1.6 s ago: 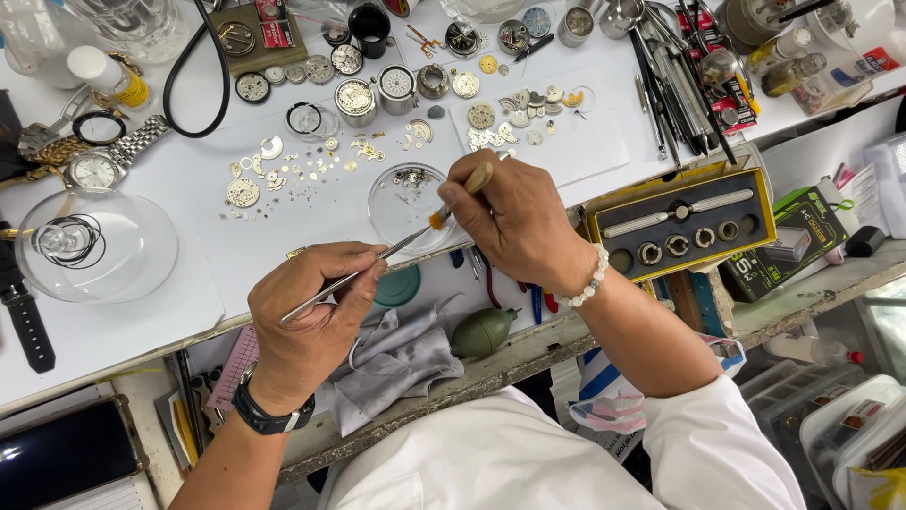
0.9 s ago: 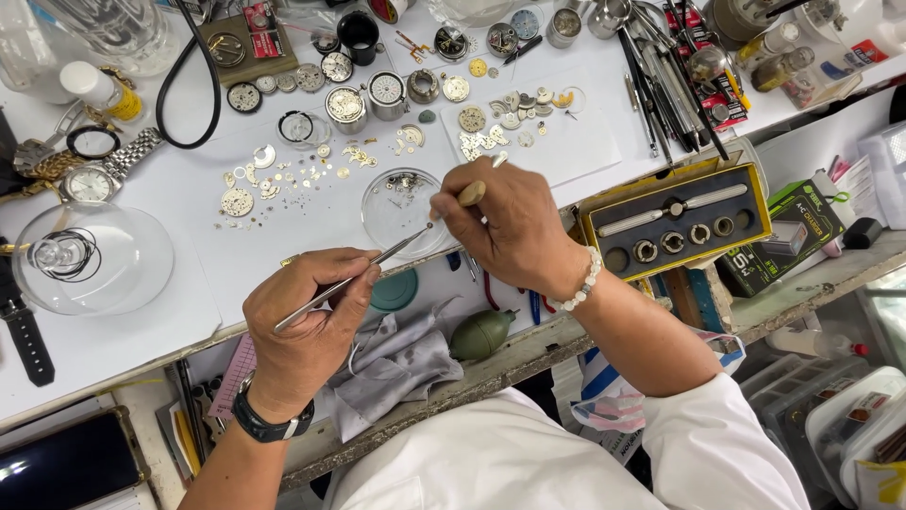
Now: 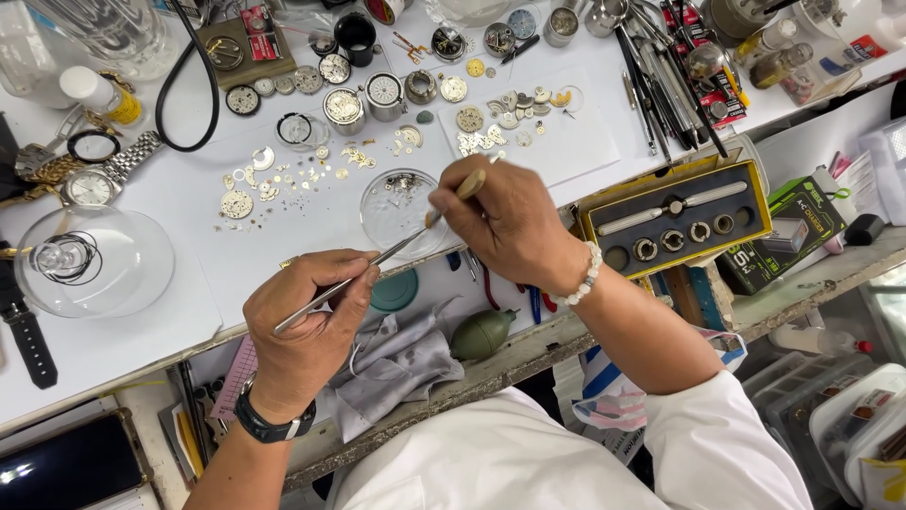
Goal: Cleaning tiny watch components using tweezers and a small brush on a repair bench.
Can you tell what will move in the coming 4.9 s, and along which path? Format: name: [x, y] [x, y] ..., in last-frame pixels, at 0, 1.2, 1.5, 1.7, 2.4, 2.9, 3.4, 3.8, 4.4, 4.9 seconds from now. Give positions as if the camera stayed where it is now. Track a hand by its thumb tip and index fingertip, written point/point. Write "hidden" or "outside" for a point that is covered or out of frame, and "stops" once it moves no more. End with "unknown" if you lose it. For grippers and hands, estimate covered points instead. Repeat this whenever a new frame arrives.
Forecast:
metal tweezers: [351, 279] [348, 268] [426, 193] [462, 154] [329, 235] [313, 252] [318, 254] [325, 252] [378, 193] [514, 110]
small wooden-handled brush: [456, 198] [555, 157] [612, 128] [614, 130] [549, 167] [487, 172] [490, 179] [447, 198] [633, 122] [671, 116]
left hand: [371, 266]/[360, 264] [369, 254]/[359, 254] [447, 176]/[442, 180] [485, 141]/[481, 146] [358, 214]/[344, 214] [338, 240]/[326, 237] [345, 237]/[332, 238] [346, 233]/[338, 237] [405, 180]/[399, 178] [530, 111]/[527, 116]
right hand: [439, 196]/[434, 193] [583, 139]/[550, 151] [652, 114]/[614, 120] [655, 115]/[616, 120] [573, 147]/[546, 156] [500, 154]/[478, 162] [496, 169]/[474, 175] [433, 188]/[430, 192] [670, 107]/[631, 120] [709, 102]/[668, 114]

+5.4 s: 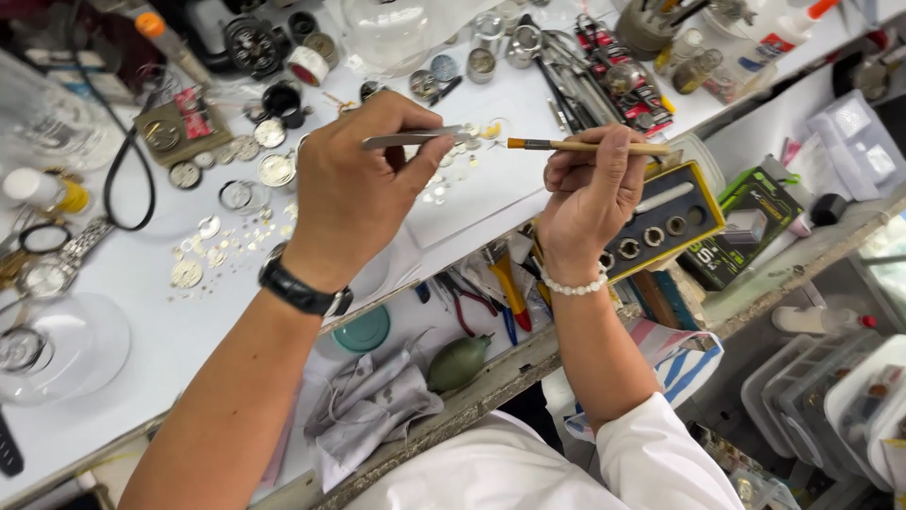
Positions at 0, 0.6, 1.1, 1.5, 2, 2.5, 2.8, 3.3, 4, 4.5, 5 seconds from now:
metal tweezers: [418, 137] [241, 342] [253, 326] [248, 332] [252, 318] [252, 317] [259, 327] [259, 337] [273, 331] [278, 328] [257, 298]
small wooden-handled brush: [587, 146] [406, 222] [411, 219] [415, 217] [418, 218] [419, 217] [412, 227] [373, 240] [366, 247] [377, 241] [421, 275]
left hand: [448, 134]/[433, 138] [269, 329]/[249, 321] [277, 315]/[260, 307] [274, 318]/[253, 311] [273, 305]/[257, 301] [272, 302]/[261, 299] [280, 310]/[267, 308] [284, 312]/[269, 317] [300, 307]/[286, 312] [303, 305]/[289, 310] [291, 269]/[279, 268]
right hand: [623, 136]/[584, 147] [410, 216]/[396, 213] [415, 209]/[406, 211] [418, 210]/[407, 211] [422, 209]/[410, 210] [421, 209]/[409, 210] [405, 224]/[403, 222] [361, 231]/[369, 249] [354, 241]/[370, 260] [366, 230]/[372, 249] [426, 278]/[409, 270]

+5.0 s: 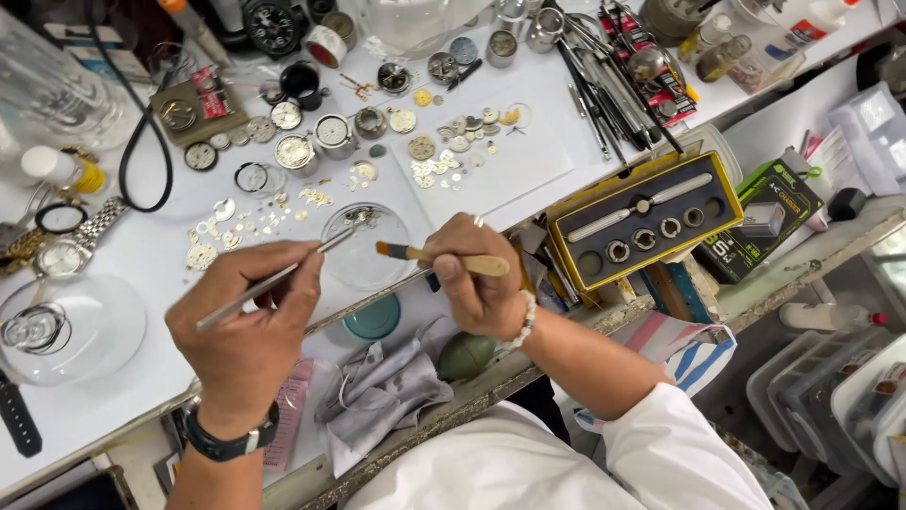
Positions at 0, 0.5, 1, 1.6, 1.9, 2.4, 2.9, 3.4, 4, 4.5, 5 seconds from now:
metal tweezers: [278, 278] [449, 154] [415, 150] [275, 291] [274, 296] [285, 317] [298, 329] [319, 337] [334, 340] [338, 329] [301, 294]
small wooden-handled brush: [442, 258] [454, 263] [455, 258] [425, 203] [431, 204] [390, 218] [383, 229] [384, 222] [390, 212] [368, 213] [404, 196]
left hand: [311, 250]/[299, 248] [470, 153]/[467, 156] [449, 147]/[437, 136] [296, 279]/[278, 277] [295, 279]/[282, 279] [304, 299]/[293, 302] [322, 314]/[316, 313] [321, 319]/[334, 330] [334, 322]/[346, 331] [332, 312]/[347, 320] [317, 283]/[320, 286]
right hand: [447, 261]/[430, 253] [457, 262]/[440, 257] [464, 259]/[443, 255] [430, 197]/[406, 195] [437, 197]/[413, 198] [373, 211]/[386, 225] [366, 225]/[381, 245] [365, 215]/[369, 231] [371, 202]/[388, 222] [342, 211]/[367, 226] [391, 195]/[406, 212]

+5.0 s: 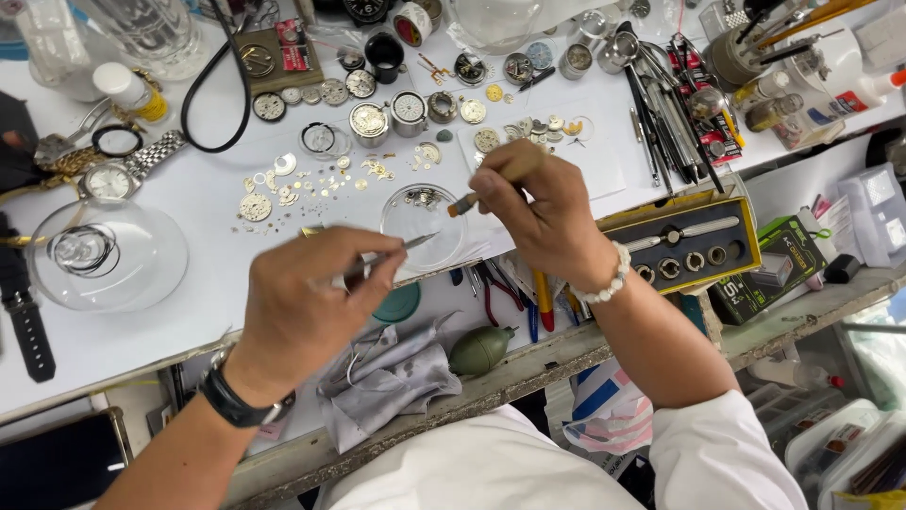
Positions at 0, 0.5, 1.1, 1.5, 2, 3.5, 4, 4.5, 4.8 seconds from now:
metal tweezers: [379, 259] [342, 221] [344, 220] [458, 136] [547, 107] [344, 249] [355, 272] [358, 271] [351, 265]
small wooden-handled brush: [493, 183] [483, 229] [511, 229] [519, 260] [531, 258] [508, 196] [526, 204] [511, 204] [488, 209]
left hand: [396, 251]/[399, 255] [369, 219]/[361, 216] [371, 215]/[358, 213] [492, 141]/[478, 139] [569, 119]/[560, 113] [363, 238]/[351, 238] [382, 260]/[366, 259] [384, 259]/[370, 254] [375, 253]/[360, 248]
right hand: [481, 179]/[490, 199] [469, 221]/[476, 242] [509, 224]/[495, 230] [521, 263]/[497, 252] [532, 262]/[512, 251] [519, 188]/[488, 187] [538, 193]/[502, 200] [515, 197]/[486, 200] [488, 202]/[467, 196]

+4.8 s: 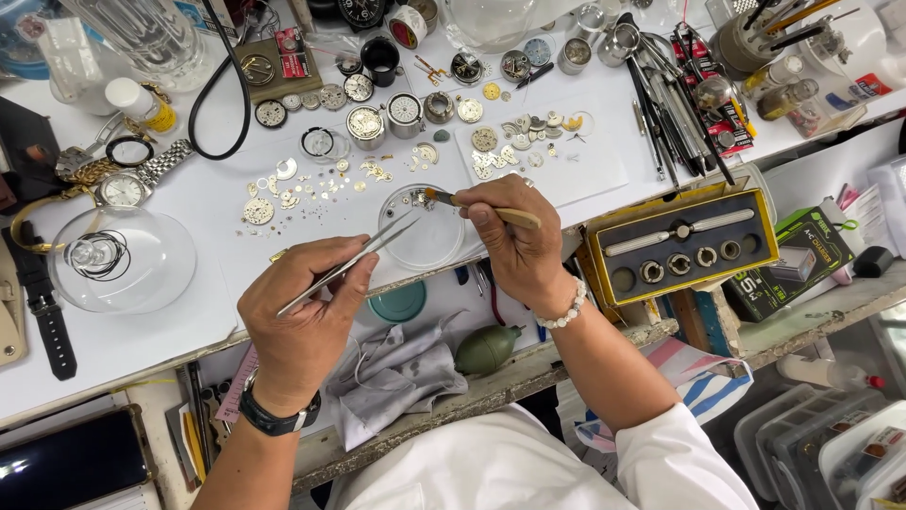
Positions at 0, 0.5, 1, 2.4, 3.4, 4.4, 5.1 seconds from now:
metal tweezers: [347, 265] [345, 250] [349, 275] [350, 272] [517, 143] [343, 235] [322, 264]
small wooden-handled brush: [481, 207] [488, 203] [506, 209] [472, 222] [499, 274] [509, 215] [480, 203]
left hand: [370, 253]/[354, 249] [365, 236]/[352, 239] [371, 256]/[359, 261] [372, 256]/[365, 261] [542, 144]/[532, 143] [378, 224]/[360, 209] [344, 254]/[329, 246]
right hand: [480, 200]/[461, 195] [493, 196]/[470, 191] [503, 198]/[481, 203] [456, 219]/[461, 227] [486, 289]/[482, 260] [507, 217]/[491, 204] [476, 200]/[460, 197]

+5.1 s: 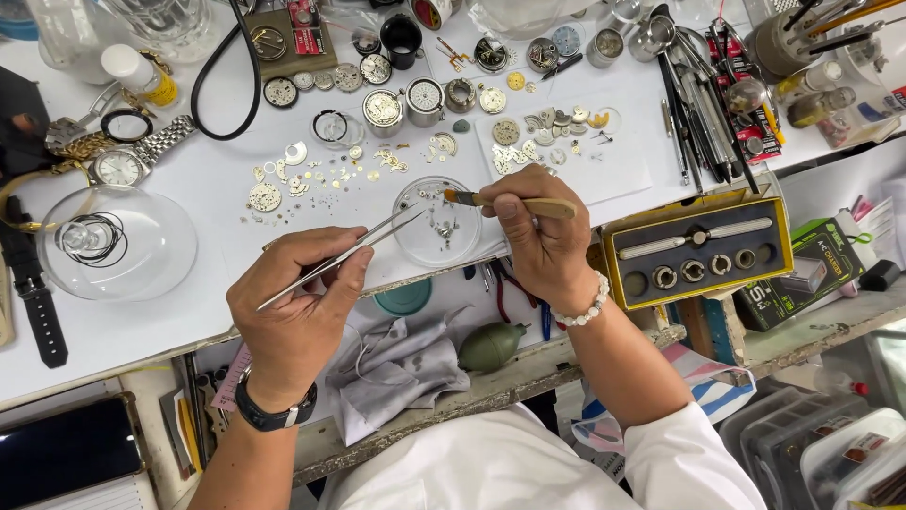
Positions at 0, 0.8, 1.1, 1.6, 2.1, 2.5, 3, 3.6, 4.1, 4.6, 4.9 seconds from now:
metal tweezers: [340, 259] [351, 265] [348, 267] [344, 267] [340, 270] [348, 275] [350, 275] [355, 275] [356, 275] [359, 270] [438, 227]
small wooden-handled brush: [510, 203] [500, 205] [480, 197] [471, 230] [508, 206] [504, 203] [481, 214] [498, 208] [483, 211] [583, 192] [675, 166]
left hand: [362, 249]/[348, 241] [372, 253]/[363, 250] [372, 251]/[359, 251] [370, 248]/[355, 249] [369, 252]/[354, 252] [374, 255]/[363, 259] [376, 259]/[364, 261] [378, 260]/[369, 261] [378, 260]/[370, 263] [387, 252]/[375, 253] [470, 213]/[462, 215]
right hand: [507, 200]/[488, 195] [489, 207]/[484, 217] [460, 190]/[459, 194] [451, 227]/[454, 235] [493, 200]/[483, 219] [489, 196]/[496, 219] [462, 212]/[469, 221] [480, 198]/[476, 207] [462, 211]/[466, 220] [595, 176]/[557, 188] [715, 155]/[658, 161]

